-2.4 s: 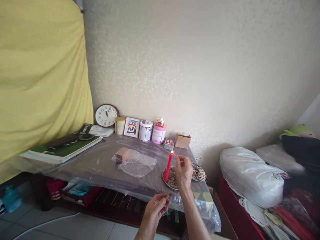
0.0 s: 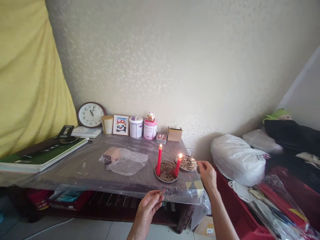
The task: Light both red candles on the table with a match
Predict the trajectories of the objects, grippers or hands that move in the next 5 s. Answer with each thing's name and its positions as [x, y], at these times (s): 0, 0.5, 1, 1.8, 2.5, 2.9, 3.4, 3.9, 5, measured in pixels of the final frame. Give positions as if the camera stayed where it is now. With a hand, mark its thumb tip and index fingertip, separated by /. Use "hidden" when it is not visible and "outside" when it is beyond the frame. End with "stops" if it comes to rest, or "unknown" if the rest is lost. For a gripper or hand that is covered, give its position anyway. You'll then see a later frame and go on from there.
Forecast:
small brown matchbox: [162, 194] [163, 193] [163, 194] [167, 199] [168, 206] [168, 208] stops
left hand: [157, 194]/[160, 193] [159, 194]/[161, 193] [158, 194]/[160, 194] [163, 201]/[164, 200] [169, 209]/[168, 203] [169, 212]/[168, 204] [167, 211]/[166, 203] stops
right hand: [198, 162]/[197, 164] [190, 163]/[189, 165] [184, 160]/[183, 161] [175, 197]/[172, 201] [172, 209]/[171, 206] [170, 212]/[170, 209] [168, 215]/[168, 211] stops

